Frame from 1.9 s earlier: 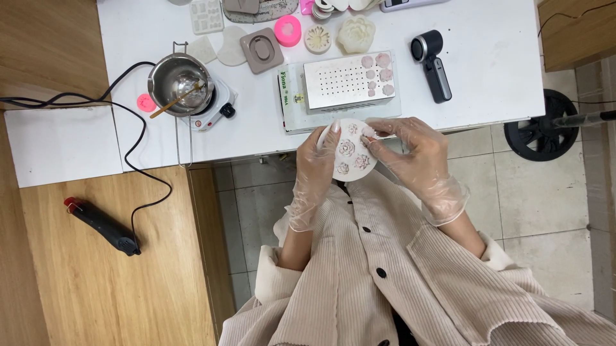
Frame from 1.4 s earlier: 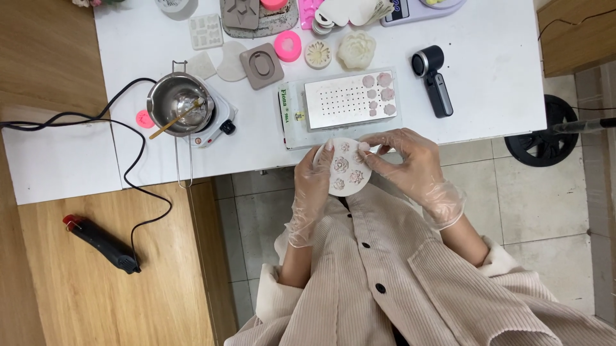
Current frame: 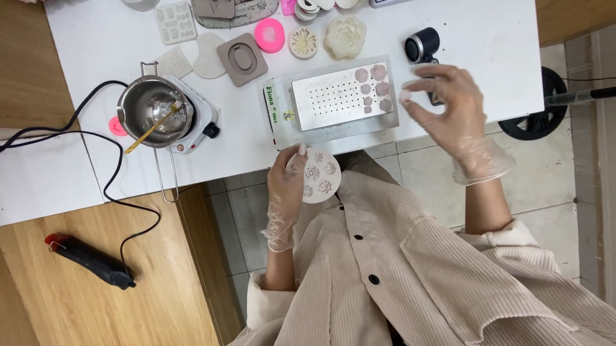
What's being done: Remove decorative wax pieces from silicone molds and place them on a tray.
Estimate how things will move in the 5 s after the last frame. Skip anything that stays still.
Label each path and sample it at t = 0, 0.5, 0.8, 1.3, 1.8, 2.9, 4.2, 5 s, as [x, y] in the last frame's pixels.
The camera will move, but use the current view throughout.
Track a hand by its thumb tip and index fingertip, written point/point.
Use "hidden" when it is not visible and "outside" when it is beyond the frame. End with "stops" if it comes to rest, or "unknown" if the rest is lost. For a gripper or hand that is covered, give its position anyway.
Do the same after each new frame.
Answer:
round white flower mold: [316, 175] [317, 180] [318, 181] [319, 181] [319, 183] [238, 133] [245, 123] [245, 123]
small wax flower: [405, 95] [357, 105] [357, 112] [357, 111] hidden [348, 110] stops
tiny wax flower: [368, 110] hidden hidden hidden hidden [390, 107] [378, 119] [367, 109]
left hand: [305, 150]/[304, 150] [306, 154]/[307, 154] [306, 156]/[308, 156] [305, 158]/[309, 158] [305, 160]/[308, 159] [224, 143]/[223, 140] [297, 154]/[279, 139] [365, 144]/[359, 115]
right hand: [403, 102]/[407, 92] [361, 116]/[358, 101] [356, 122]/[355, 106] [355, 119]/[364, 104] [349, 116]/[353, 108] [391, 114]/[393, 103] [378, 127]/[378, 124] [377, 115]/[382, 109]

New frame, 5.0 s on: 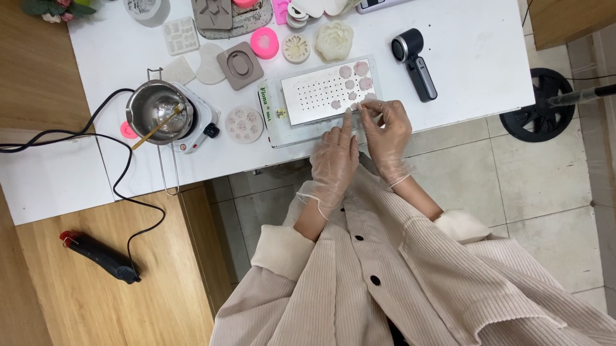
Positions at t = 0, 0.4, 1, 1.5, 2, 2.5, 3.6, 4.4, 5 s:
left hand: [354, 140]/[346, 112] [348, 116]/[338, 95] [349, 111]/[344, 94] [348, 112]/[348, 91] [348, 114]/[350, 94] [346, 116]/[336, 92] [345, 115]/[346, 98] [344, 113]/[343, 97] [344, 113]/[336, 94]
right hand: [363, 111]/[367, 104] [376, 109]/[382, 93] [374, 108]/[376, 92] [371, 112]/[374, 92] [373, 110]/[372, 96] [377, 112]/[377, 95] [362, 100]/[355, 89] [364, 102]/[358, 92] [357, 93]/[343, 77]

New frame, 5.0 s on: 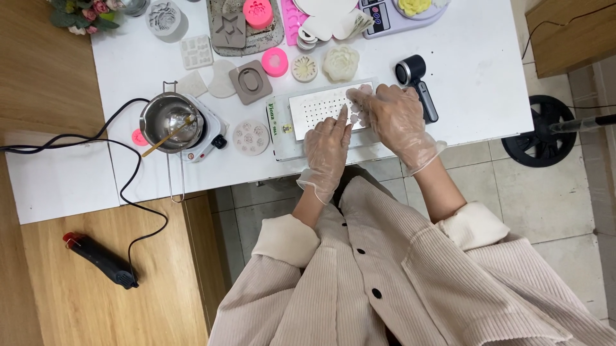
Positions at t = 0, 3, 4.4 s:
square white silicone mold: [195, 52] [191, 29] [338, 199]
left hand: [351, 126]/[345, 108] [205, 48]/[181, 42] [356, 166]/[366, 155]
right hand: [365, 108]/[352, 91] [553, 80]/[538, 87] [391, 162]/[392, 142]

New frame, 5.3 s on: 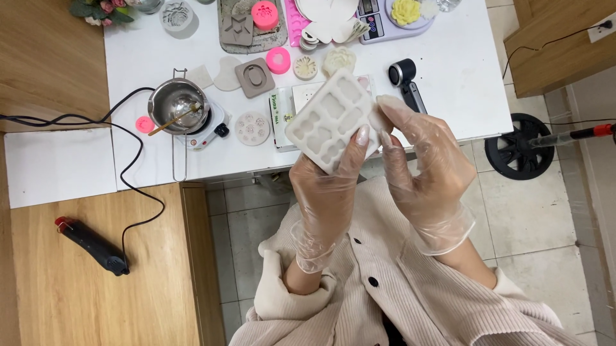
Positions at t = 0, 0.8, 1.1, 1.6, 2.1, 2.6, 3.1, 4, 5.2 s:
square white silicone mold: [332, 120] [336, 111] [351, 129] [370, 153] [367, 128] [367, 131] [365, 134] [362, 144] [365, 152]
left hand: [363, 136]/[356, 115] [370, 134]/[360, 103] [379, 145]/[362, 121] [372, 134]/[366, 128] [365, 117]/[360, 109] [365, 122]/[360, 113] [365, 124]/[360, 113] [343, 123]/[352, 125] [352, 123]/[357, 137]
right hand: [383, 133]/[393, 109] [383, 128]/[401, 90] [404, 106]/[387, 103] [405, 112]/[398, 119] [393, 128]/[410, 103] [380, 126]/[401, 90] [376, 129]/[396, 90] [352, 144]/[369, 103] [362, 136]/[365, 107]

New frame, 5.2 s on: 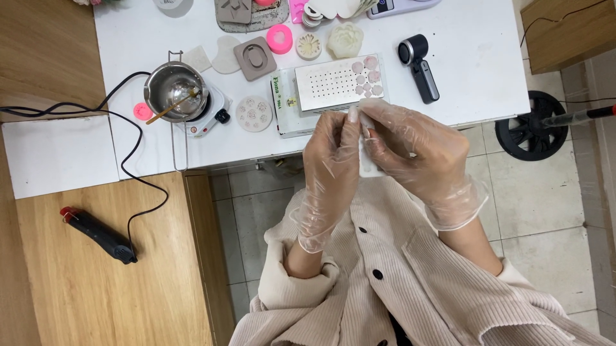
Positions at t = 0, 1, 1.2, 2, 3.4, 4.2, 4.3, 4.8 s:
square white silicone mold: [368, 146] [374, 147] [374, 146] [370, 145] [372, 132] [375, 142] [373, 145] [350, 141]
oblong wax piece: hidden hidden hidden hidden [374, 100] [380, 121] [377, 125] [379, 63]
left hand: [354, 115]/[359, 130] [356, 117]/[360, 131] [357, 116]/[360, 130] [353, 112]/[351, 120] [342, 109]/[352, 110] [353, 117]/[354, 129] [352, 119]/[351, 133] [332, 118]/[331, 134]
right hand: [365, 129]/[369, 99] [368, 131]/[371, 105] [366, 129]/[370, 108] [366, 132]/[367, 114] [383, 110]/[384, 98] [384, 133]/[387, 105] [383, 134]/[382, 109] [379, 68]/[381, 54]

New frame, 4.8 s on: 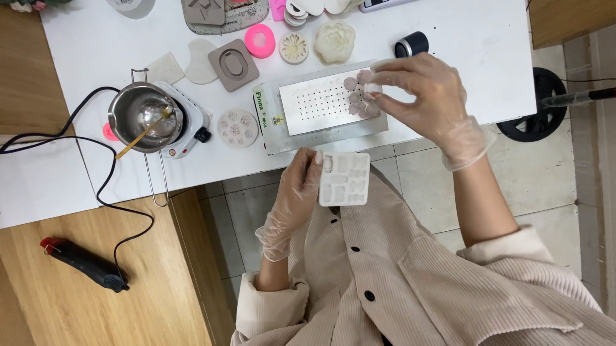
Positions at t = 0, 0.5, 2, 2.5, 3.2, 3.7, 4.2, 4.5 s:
square white silicone mold: [344, 179] [329, 174] [345, 188] [338, 199] [345, 199] [347, 181] [338, 173] [326, 179]
oblong wax piece: [372, 88] [326, 74] [329, 98] stops
small white wax piece: hidden hidden hidden hidden [354, 183] [369, 152] [358, 155] [347, 156]
left hand: [322, 156]/[322, 168] [306, 153]/[310, 166] [339, 185]/[341, 166] [332, 196]/[335, 178] [339, 199]/[340, 180] [331, 182]/[336, 168] [323, 173]/[327, 160] [314, 177]/[317, 168]
right hand: [373, 95]/[375, 81] [330, 78]/[336, 65] [366, 186]/[363, 162] [352, 200]/[352, 165] [355, 188]/[357, 164] [378, 155]/[377, 133] [364, 165]/[359, 142] [353, 166]/[350, 150]

